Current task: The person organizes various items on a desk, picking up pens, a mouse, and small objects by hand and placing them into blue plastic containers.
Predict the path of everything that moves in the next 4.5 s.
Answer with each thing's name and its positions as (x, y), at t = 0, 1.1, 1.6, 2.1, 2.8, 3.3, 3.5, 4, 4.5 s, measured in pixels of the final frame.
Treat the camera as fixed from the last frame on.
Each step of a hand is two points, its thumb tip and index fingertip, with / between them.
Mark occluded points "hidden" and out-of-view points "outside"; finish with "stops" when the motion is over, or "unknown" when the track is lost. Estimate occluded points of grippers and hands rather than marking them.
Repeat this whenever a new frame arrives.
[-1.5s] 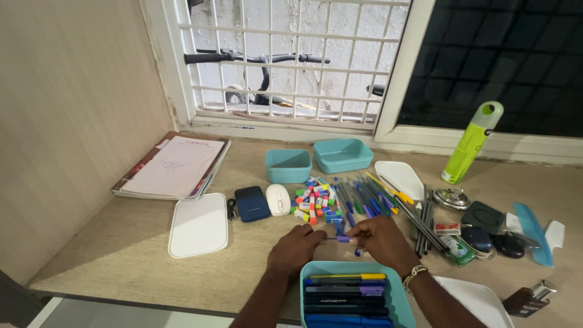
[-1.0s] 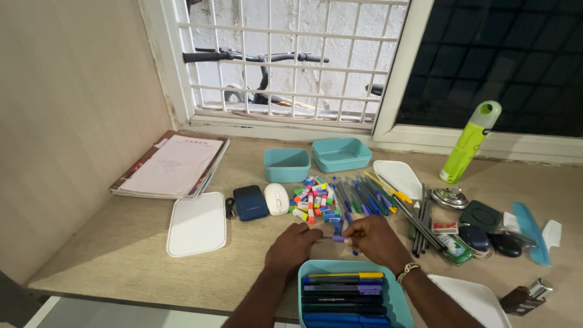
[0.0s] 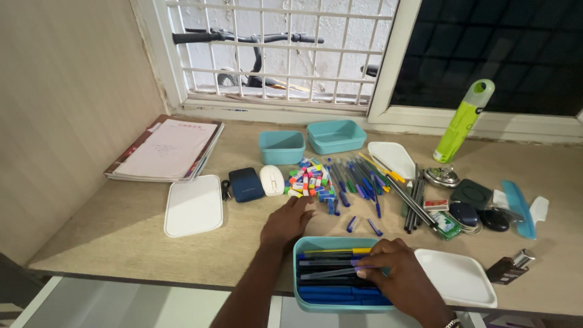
blue ballpoint pen: hidden hidden hidden (342, 186) (318, 212) (317, 211) (317, 212) (316, 212) (343, 216)
clear blue pen cap: (374, 227) (374, 227) (374, 227) (374, 227) (369, 223) (358, 207) (348, 213) (336, 211) (369, 221)
left hand: (314, 213)/(309, 202) (314, 213)/(309, 214) (312, 212)/(308, 212) (310, 211)/(306, 189) (312, 218)/(312, 211) (309, 217)/(311, 212) (309, 218)/(311, 213) (305, 222)/(312, 217) (315, 219)/(310, 192)
right hand: (357, 277)/(356, 264) (355, 269)/(357, 256) (373, 205)/(379, 203) (351, 203)/(349, 196) (371, 226)/(375, 224) (361, 210)/(360, 204) (353, 215)/(349, 209) (341, 213)/(336, 210) (371, 225)/(372, 218)

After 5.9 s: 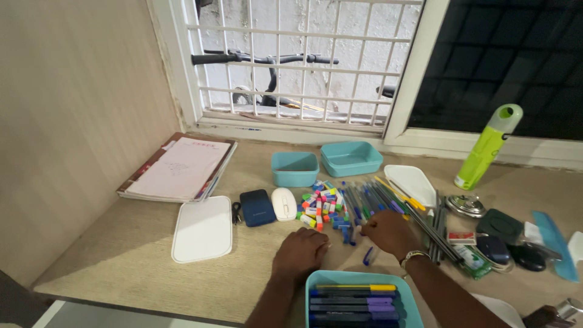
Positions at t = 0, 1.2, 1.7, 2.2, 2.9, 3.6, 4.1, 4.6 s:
blue capped ballpoint pen: (353, 215) (343, 230) (332, 239) (334, 238) (330, 242) (335, 244) (359, 285) (350, 317)
clear blue pen cap: (368, 256) (368, 256) (366, 256) (383, 229) (387, 230) (379, 236) (373, 240) (373, 240)
left hand: (326, 246)/(324, 244) (333, 247)/(334, 225) (329, 243)/(328, 238) (330, 245)/(330, 237) (328, 248)/(328, 244) (332, 250)/(333, 239) (321, 243)/(323, 220) (318, 242)/(324, 229)
right hand: (362, 230)/(371, 232) (368, 239)/(365, 233) (379, 265)/(365, 254) (384, 235)/(382, 228) (385, 234)/(388, 233) (351, 252)/(343, 237) (392, 289)/(385, 275) outside/(371, 315)

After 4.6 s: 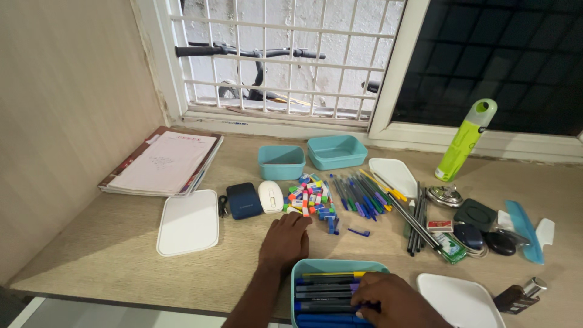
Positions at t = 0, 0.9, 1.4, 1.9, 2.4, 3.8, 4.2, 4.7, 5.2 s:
blue ballpoint pen: (339, 192) (339, 192) (331, 190) (316, 227) (317, 227) (319, 231) (317, 231) (333, 236) (341, 307)
clear blue pen cap: (359, 232) (359, 232) (359, 232) (357, 233) (356, 235) (343, 231) (340, 232) (357, 239) (375, 305)
left hand: (304, 235)/(309, 222) (306, 234)/(308, 222) (308, 234)/(308, 223) (310, 233)/(310, 222) (305, 235)/(312, 227) (309, 238)/(316, 229) (303, 240)/(315, 230) (319, 240)/(315, 216) (318, 235)/(310, 213)
right hand: (362, 316)/(355, 303) (340, 205)/(346, 206) (341, 204)/(351, 202) (345, 229)/(346, 227) (362, 240)/(363, 234) (348, 238)/(346, 229) (342, 238)/(343, 231) (349, 244)/(348, 237) (371, 314)/(367, 300)

